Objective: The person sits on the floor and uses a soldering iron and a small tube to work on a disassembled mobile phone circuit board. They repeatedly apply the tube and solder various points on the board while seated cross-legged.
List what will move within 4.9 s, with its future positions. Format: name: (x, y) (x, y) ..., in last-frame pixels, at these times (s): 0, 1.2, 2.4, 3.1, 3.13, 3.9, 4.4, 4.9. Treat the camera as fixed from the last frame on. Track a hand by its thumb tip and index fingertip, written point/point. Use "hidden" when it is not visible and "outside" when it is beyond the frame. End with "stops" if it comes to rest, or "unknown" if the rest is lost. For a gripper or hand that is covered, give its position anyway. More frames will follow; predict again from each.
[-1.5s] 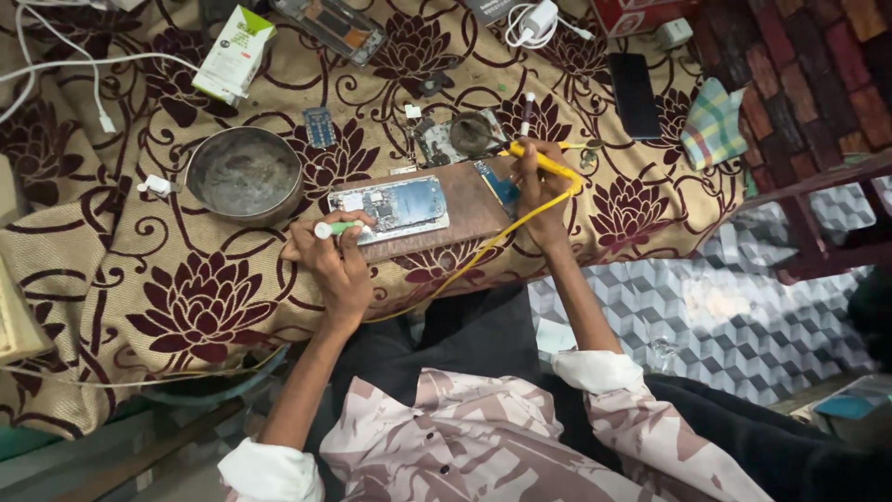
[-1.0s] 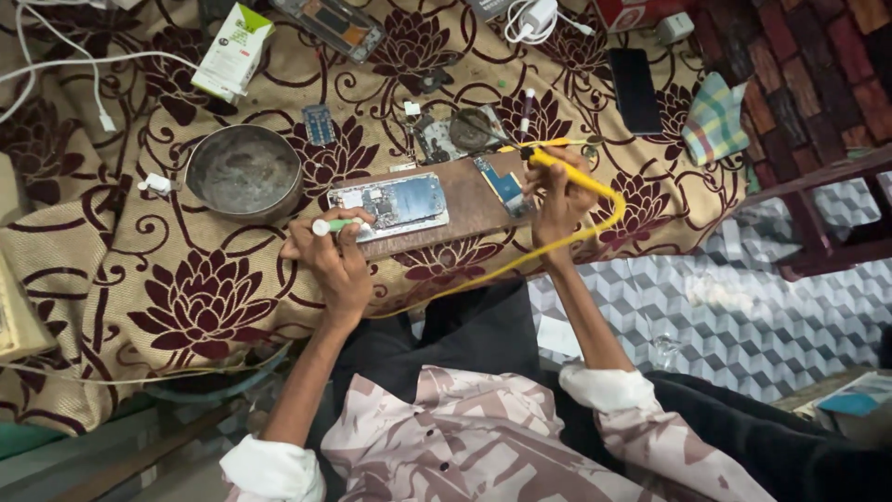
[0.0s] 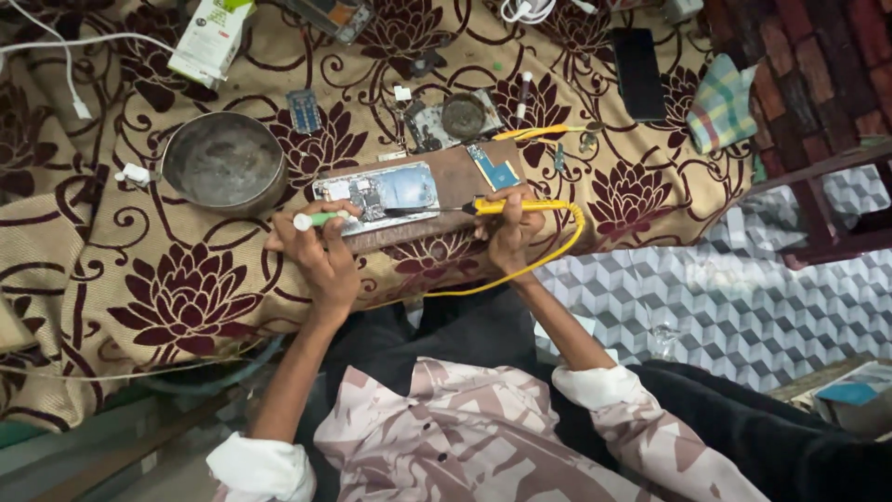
yellow soldering iron: (491, 206) (463, 209) (454, 196) (477, 198) (484, 195) (512, 187) (565, 165) (531, 129)
small green and white tube-shaped tool: (322, 218) (326, 214) (312, 209) (312, 198) (313, 197) (327, 211) stops
left hand: (337, 209)/(338, 211) (341, 209)/(346, 211) (327, 208)/(334, 207) (331, 195)/(341, 193) (331, 196)/(341, 194) (340, 209)/(345, 207) (338, 208)/(340, 203) (336, 208)/(345, 210)
right hand: (516, 193)/(496, 197) (466, 195)/(471, 213) (432, 188)/(448, 192) (484, 182)/(483, 197) (494, 179)/(488, 193) (533, 191)/(515, 183) (578, 161)/(565, 157) (536, 124)/(527, 126)

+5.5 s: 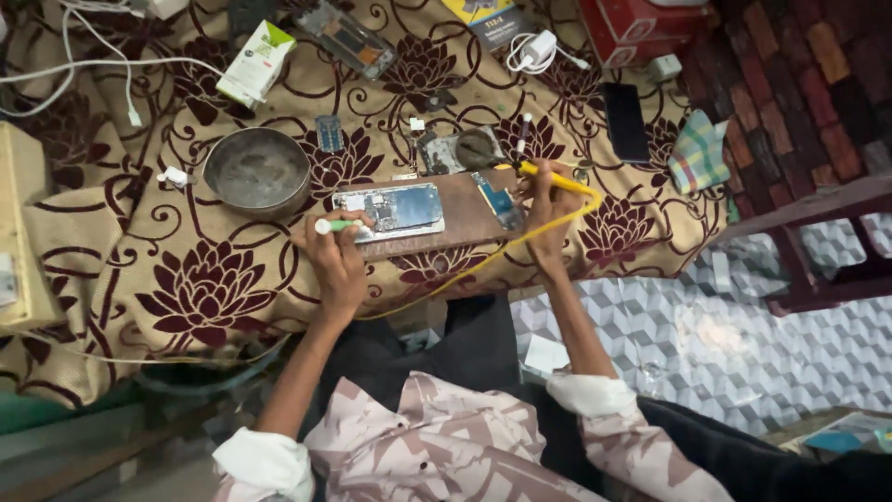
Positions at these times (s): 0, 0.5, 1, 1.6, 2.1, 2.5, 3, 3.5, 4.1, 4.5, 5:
yellow soldering iron: (534, 170) (505, 220) (492, 233) (486, 241) (478, 227) (463, 206) (437, 186) (447, 167) (449, 179) (441, 165) (432, 179)
small green and white tube-shaped tool: (339, 224) (343, 241) (346, 239) (348, 243) (345, 242) (346, 240) (344, 240) (346, 240) (348, 240) (348, 239) (278, 372)
left hand: (351, 226)/(354, 225) (355, 233)/(359, 231) (357, 235)/(357, 234) (361, 235)/(359, 235) (359, 241)/(360, 236) (359, 235)/(361, 232) (358, 237)/(361, 234) (357, 237)/(362, 235) (361, 236)/(364, 237) (360, 236)/(363, 233) (283, 290)/(293, 268)
right hand: (544, 170)/(533, 168) (526, 213)/(508, 214) (507, 231)/(504, 231) (504, 236)/(501, 237) (491, 219)/(492, 226) (467, 191)/(474, 203) (421, 179)/(425, 184) (434, 163)/(438, 168) (438, 165)/(438, 179) (428, 153)/(436, 157) (415, 168)/(425, 175)

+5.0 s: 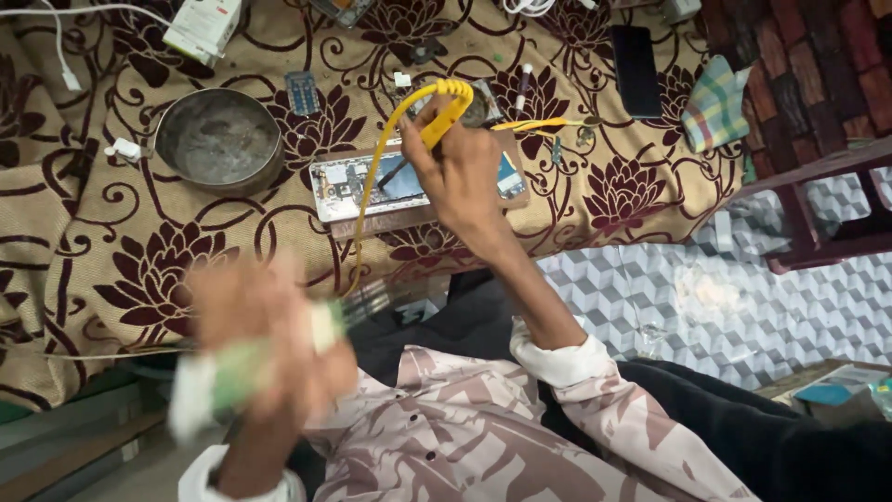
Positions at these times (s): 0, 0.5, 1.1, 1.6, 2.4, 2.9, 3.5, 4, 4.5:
yellow soldering iron: (429, 135) (470, 122) (444, 122) (450, 149) (453, 174) (470, 180) (588, 157) (553, 138) (540, 138)
small green and white tube-shaped tool: (244, 370) hidden hidden (266, 167) (318, 183) stops
left hand: (246, 274)/(260, 244) (398, 378)/(401, 338) (431, 394)/(433, 370) (284, 172)/(300, 156) (331, 191)/(343, 175) (330, 193)/(342, 178) stops
right hand: (409, 121)/(421, 130) (458, 109)/(466, 119) (429, 119)/(434, 119) (427, 138)/(438, 144) (434, 153)/(452, 178) (462, 168)/(471, 183) (587, 151)/(595, 152) (554, 128)/(556, 134) (547, 131)/(545, 140)

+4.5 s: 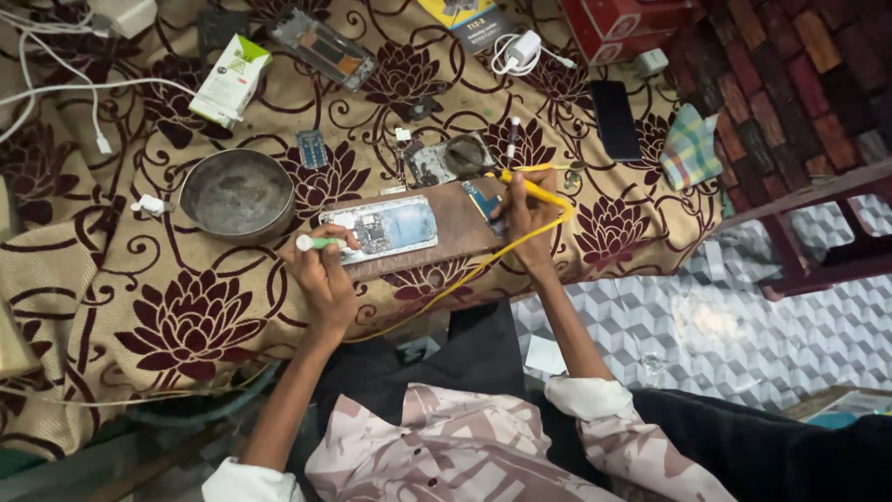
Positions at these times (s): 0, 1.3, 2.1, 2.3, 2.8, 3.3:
yellow soldering iron: (516, 181) (519, 177) (517, 177) (519, 178) (517, 180) (522, 215)
right hand: (521, 175)/(521, 183) (524, 172)/(517, 180) (522, 171)/(513, 173) (524, 171)/(514, 172) (527, 170)/(515, 169) (538, 214)/(524, 205)

